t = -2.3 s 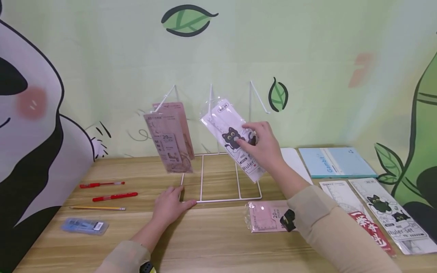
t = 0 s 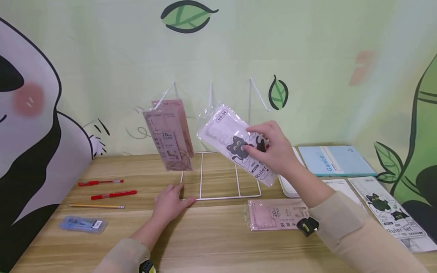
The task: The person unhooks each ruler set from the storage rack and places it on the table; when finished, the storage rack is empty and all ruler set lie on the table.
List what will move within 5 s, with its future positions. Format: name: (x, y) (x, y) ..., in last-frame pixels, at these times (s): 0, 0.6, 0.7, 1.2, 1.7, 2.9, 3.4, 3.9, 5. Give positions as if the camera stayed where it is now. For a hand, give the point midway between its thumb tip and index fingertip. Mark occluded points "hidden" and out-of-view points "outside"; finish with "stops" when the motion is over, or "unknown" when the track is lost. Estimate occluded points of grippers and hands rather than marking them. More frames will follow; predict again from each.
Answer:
white ruler set with black cat print: (239, 146) (247, 162) (251, 167) (263, 196) (273, 221) (290, 242) (293, 245) (296, 245) (275, 250)
right hand: (242, 139) (245, 153) (246, 157) (249, 182) (255, 205) (268, 228) (271, 230) (272, 231) (270, 214)

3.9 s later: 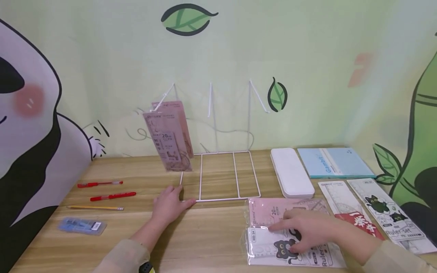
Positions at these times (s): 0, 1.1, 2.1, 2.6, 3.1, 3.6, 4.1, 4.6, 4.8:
white ruler set with black cat print: (295, 246) (277, 254) stops
pale purple ruler set: (167, 141) (167, 141) (167, 141) (168, 141) (171, 139) (186, 136) (186, 140) (182, 143) (179, 143)
right hand: (272, 232) (269, 215) (202, 167) (181, 155) (181, 150) (196, 139) (196, 137) (194, 139) (192, 139)

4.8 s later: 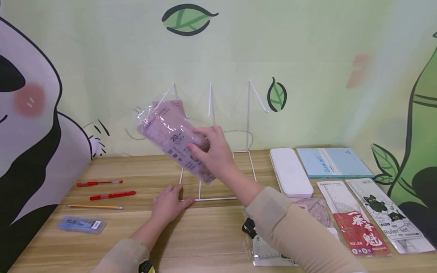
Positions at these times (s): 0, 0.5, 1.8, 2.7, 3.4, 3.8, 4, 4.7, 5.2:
pale purple ruler set: (178, 143) (207, 159) (222, 221) (209, 224) (207, 224) (203, 224) stops
right hand: (192, 139) (211, 151) (214, 207) (202, 207) (204, 211) (201, 212) (201, 211) (200, 189) (192, 162)

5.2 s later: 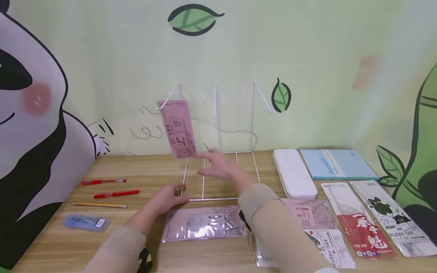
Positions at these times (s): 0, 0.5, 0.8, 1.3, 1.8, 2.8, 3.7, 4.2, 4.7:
pink ruler set: (178, 129) (178, 129) (178, 128) (177, 127) (193, 129) (187, 135) (187, 141) (200, 153) (226, 179)
right hand: (196, 162) (189, 143) (185, 136) (184, 136) (194, 126) (192, 129) (193, 133) (201, 143) (218, 165)

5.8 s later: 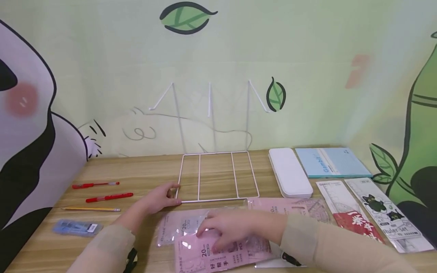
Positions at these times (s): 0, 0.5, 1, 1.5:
pink ruler set: (222, 250) (207, 260) (202, 261) (201, 261)
right hand: (203, 235) (192, 248) (189, 247) (188, 249)

